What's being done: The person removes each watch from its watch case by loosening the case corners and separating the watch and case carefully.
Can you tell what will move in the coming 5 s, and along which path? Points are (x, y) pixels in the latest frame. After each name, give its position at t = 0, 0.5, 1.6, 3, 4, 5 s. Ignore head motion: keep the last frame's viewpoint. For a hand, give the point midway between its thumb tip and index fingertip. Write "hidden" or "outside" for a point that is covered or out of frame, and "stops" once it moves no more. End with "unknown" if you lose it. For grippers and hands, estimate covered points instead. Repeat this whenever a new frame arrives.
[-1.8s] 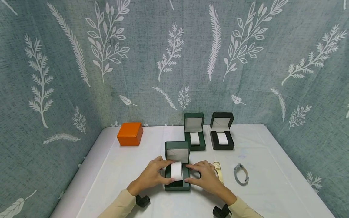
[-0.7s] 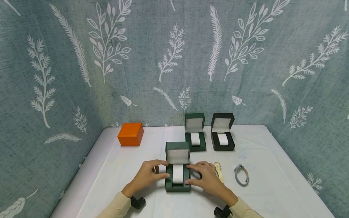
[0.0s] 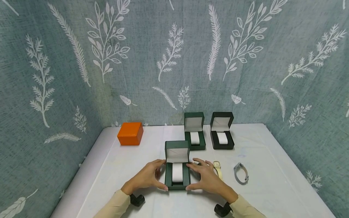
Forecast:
green watch box: (177, 165) (170, 148) (165, 134) stops
white watch cushion of the green box: (177, 173) (170, 155) (166, 140) stops
left hand: (164, 173) (157, 155) (154, 140) (150, 152) (128, 141) (116, 135)
right hand: (181, 175) (175, 156) (168, 141) (171, 149) (158, 150) (139, 143)

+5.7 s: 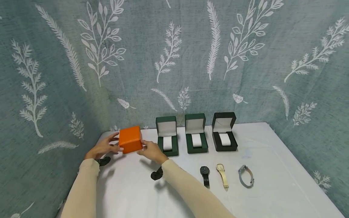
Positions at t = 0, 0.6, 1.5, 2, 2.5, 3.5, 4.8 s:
orange watch box: (130, 139) (131, 140) (132, 144) (129, 148) (129, 152) (151, 169) (172, 181)
left hand: (117, 140) (118, 140) (119, 143) (116, 147) (117, 152) (137, 166) (157, 177)
right hand: (135, 145) (136, 146) (137, 147) (135, 149) (136, 154) (158, 172) (179, 188)

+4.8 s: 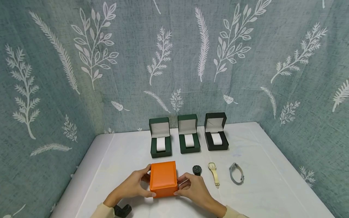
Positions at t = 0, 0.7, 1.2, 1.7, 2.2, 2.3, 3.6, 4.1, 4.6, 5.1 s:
orange watch box: (164, 179) (164, 180) (163, 180) (163, 179) (163, 179) (163, 179) (164, 172) stops
right hand: (171, 187) (168, 176) (166, 177) (166, 174) (166, 167) (166, 166) (167, 150) (172, 157) (168, 173) (167, 177)

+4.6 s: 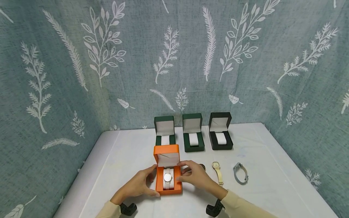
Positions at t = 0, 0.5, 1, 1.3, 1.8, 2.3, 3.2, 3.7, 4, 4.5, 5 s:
white-strap wristwatch: (168, 178) (168, 178) (168, 178) (168, 178) (168, 177) (168, 175) (168, 175) (168, 175) (167, 175) (166, 171) (166, 171)
left hand: (154, 178) (154, 177) (155, 174) (161, 176) (162, 177) (162, 176) (162, 176) (164, 176) (164, 176) (161, 173) (161, 173)

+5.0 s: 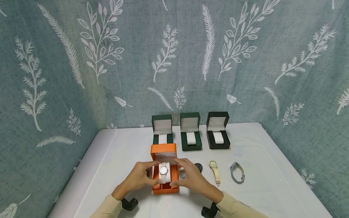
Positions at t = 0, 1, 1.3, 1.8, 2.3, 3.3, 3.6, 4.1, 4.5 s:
white-strap wristwatch: (164, 171) (165, 169) (166, 169) (166, 169) (167, 170) (169, 171) stops
right hand: (167, 170) (161, 170) (160, 172) (159, 171) (160, 172) (162, 173) stops

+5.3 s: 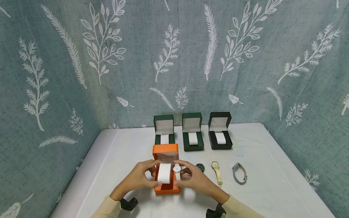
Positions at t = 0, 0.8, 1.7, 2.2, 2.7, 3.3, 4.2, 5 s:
white-strap wristwatch: (177, 169) (186, 168) (185, 170) (185, 170) (186, 171) (185, 175) stops
right hand: (170, 170) (179, 168) (178, 167) (178, 169) (176, 170) (171, 174) stops

